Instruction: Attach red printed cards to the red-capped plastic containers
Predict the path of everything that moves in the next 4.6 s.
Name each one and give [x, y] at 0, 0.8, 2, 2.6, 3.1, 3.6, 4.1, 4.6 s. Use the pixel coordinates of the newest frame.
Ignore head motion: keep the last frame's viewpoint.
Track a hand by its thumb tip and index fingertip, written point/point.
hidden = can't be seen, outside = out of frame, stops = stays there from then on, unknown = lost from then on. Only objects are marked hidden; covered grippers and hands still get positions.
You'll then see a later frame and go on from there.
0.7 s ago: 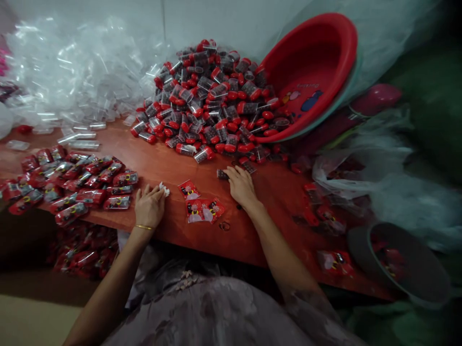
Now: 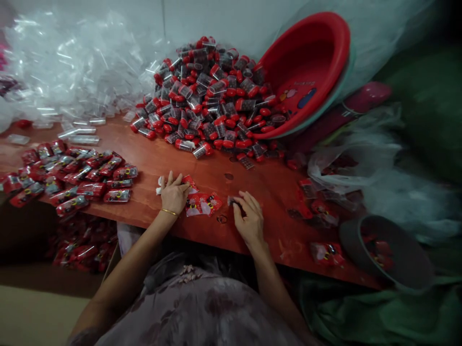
red-capped plastic container: [235, 201] [242, 203] [250, 200] [245, 199] [229, 221] [225, 213] [223, 209] [227, 207]
red printed card: [210, 203] [208, 203] [209, 198] [209, 199] [211, 202] [212, 194] [208, 195] [214, 193]
left hand: [189, 187]/[190, 187] [197, 176]/[197, 173] [209, 195]/[202, 198] [207, 192]/[206, 198] [212, 200]/[209, 206] [219, 205]/[213, 199] [217, 199]/[215, 202] [221, 207]/[217, 204]
right hand: [236, 205]/[232, 199] [216, 195]/[213, 189] [251, 205]/[252, 212] [238, 202]/[242, 198] [221, 223]/[221, 222] [218, 212]/[218, 213] [217, 209]/[216, 210] [225, 206]/[223, 207]

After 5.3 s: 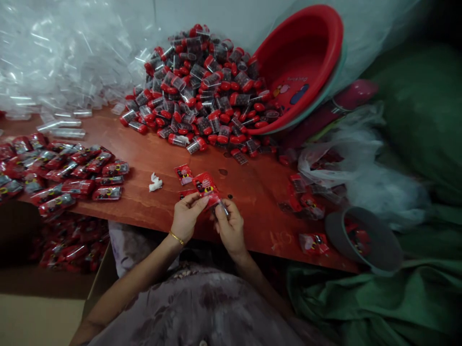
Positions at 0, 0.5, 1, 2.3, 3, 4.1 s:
red-capped plastic container: [222, 207] [220, 208] [243, 196] [253, 210] [251, 209] [218, 223]
red printed card: [206, 188] [203, 188] [215, 202] [206, 199] [202, 204] [203, 202]
left hand: [210, 198]/[206, 196] [209, 192]/[208, 192] [215, 212]/[210, 218] [201, 198]/[201, 202] [202, 200]/[200, 202] [202, 198]/[200, 197]
right hand: [217, 206]/[215, 206] [216, 209]/[213, 206] [236, 198]/[238, 187] [252, 199]/[248, 190] [248, 215]/[249, 210] [219, 220]/[215, 224]

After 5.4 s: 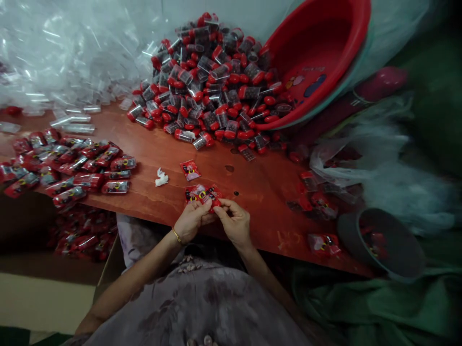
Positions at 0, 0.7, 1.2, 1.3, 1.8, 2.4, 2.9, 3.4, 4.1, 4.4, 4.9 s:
red-capped plastic container: [210, 197] [126, 186] [103, 183] [98, 183] [73, 180] stops
red printed card: [200, 194] [124, 186] [102, 183] [97, 183] [73, 180] stops
bunch of red-capped containers: hidden hidden hidden hidden hidden hidden hidden [193, 106] [189, 105] [192, 112] [194, 126]
left hand: [214, 200]/[216, 206] [134, 179]/[135, 186] [142, 187]/[142, 179] [170, 192]/[165, 183] [180, 199]/[176, 188] [179, 200]/[176, 193] [168, 184]/[164, 174] [164, 187]/[166, 180] [188, 134]/[188, 138] [190, 137]/[191, 142] [160, 176]/[164, 173]
right hand: [215, 206]/[213, 202] [214, 211]/[209, 213] [260, 211]/[254, 209] [283, 212]/[285, 211] [290, 194]/[293, 191] [294, 181]/[317, 178] [231, 185]/[231, 177] [182, 119]/[186, 110] [179, 112]/[176, 96] [183, 120]/[178, 110] [180, 131]/[181, 122]

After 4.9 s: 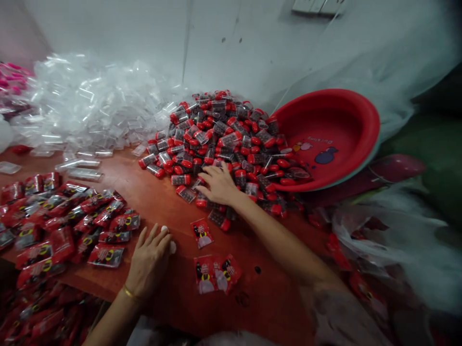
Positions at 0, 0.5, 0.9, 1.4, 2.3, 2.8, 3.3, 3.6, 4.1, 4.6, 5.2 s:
red printed card: [227, 273] [227, 273] [227, 273] [227, 273] [234, 267] [242, 265] [223, 266] [233, 271] [231, 273] [248, 266] [233, 271]
bunch of red-capped containers: [214, 189] [226, 195] [253, 210] [258, 224] stops
left hand: [167, 243]/[172, 236] [171, 258]/[171, 240] [183, 262]/[181, 240] [218, 284]/[221, 265] [228, 276]/[226, 265] [233, 278]/[225, 256] [221, 274]/[212, 280] [232, 275]/[226, 257] [231, 276]/[218, 295] [225, 259]/[222, 237] [238, 276]/[233, 275]
right hand: [195, 187]/[196, 176] [198, 207]/[193, 191] [228, 220]/[224, 207] [246, 270]/[243, 254] [244, 280]/[237, 266] [241, 275]/[236, 266] [236, 257]/[228, 257] [240, 266]/[237, 277] [238, 286]/[241, 306] [258, 270]/[253, 283] [252, 275]/[245, 270]

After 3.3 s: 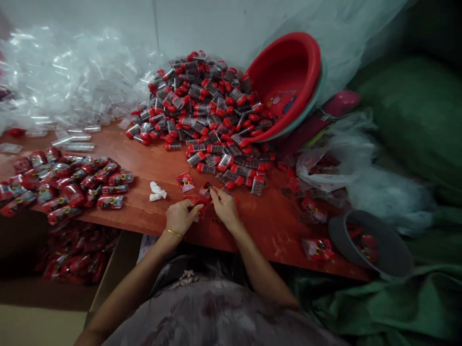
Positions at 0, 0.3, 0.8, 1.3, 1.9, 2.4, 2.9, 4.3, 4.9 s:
red printed card: [202, 199] [206, 197] [204, 197] [218, 194] [207, 198] [210, 200] [209, 207] [211, 204] [216, 210]
red-capped plastic container: [223, 193] [223, 193] [223, 193] [223, 193] [223, 193] [236, 208] [238, 207] [246, 212] [235, 223]
left hand: [201, 204]/[195, 211] [205, 197]/[203, 191] [205, 199]/[196, 213] [203, 194]/[201, 181] [210, 199]/[209, 202] [214, 200]/[212, 205] [216, 207]/[213, 217] [211, 201]/[205, 206] [216, 204]/[212, 209]
right hand: [211, 190]/[207, 195] [211, 192]/[211, 203] [209, 203]/[213, 217] [226, 195]/[224, 205] [221, 199]/[219, 199] [242, 209]/[235, 198] [220, 207]/[219, 221] [241, 211]/[246, 210] [239, 228]/[230, 218]

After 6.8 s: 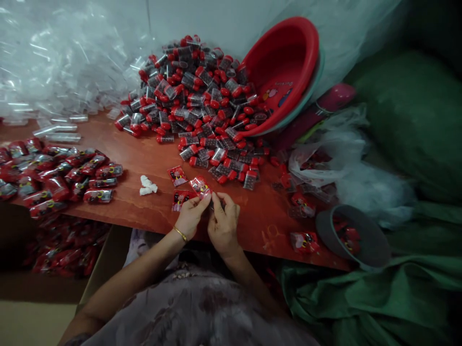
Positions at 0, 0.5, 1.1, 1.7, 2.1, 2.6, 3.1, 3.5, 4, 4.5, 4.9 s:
red printed card: [201, 187] [200, 179] [201, 179] [205, 182] [206, 188] [200, 188] [211, 194] [202, 195] [197, 200] stops
red-capped plastic container: [217, 201] [208, 200] [208, 199] [211, 198] [219, 204] [232, 205] [239, 199] [237, 199] [231, 199] [216, 219] [216, 219]
left hand: [212, 195]/[211, 198] [204, 191]/[207, 199] [205, 191]/[208, 198] [209, 193]/[211, 199] [206, 186]/[202, 190] [198, 182]/[191, 189] [211, 196]/[207, 201] [203, 194]/[196, 200] [192, 193]/[193, 200] [196, 198]/[194, 208] [196, 197]/[195, 208]
right hand: [215, 209]/[214, 190] [214, 206]/[210, 211] [213, 203]/[210, 208] [214, 204]/[209, 210] [222, 207]/[218, 210] [240, 201]/[242, 207] [213, 205]/[209, 208] [232, 196]/[237, 210] [230, 202]/[235, 199] [216, 221]/[216, 218] [217, 221]/[217, 219]

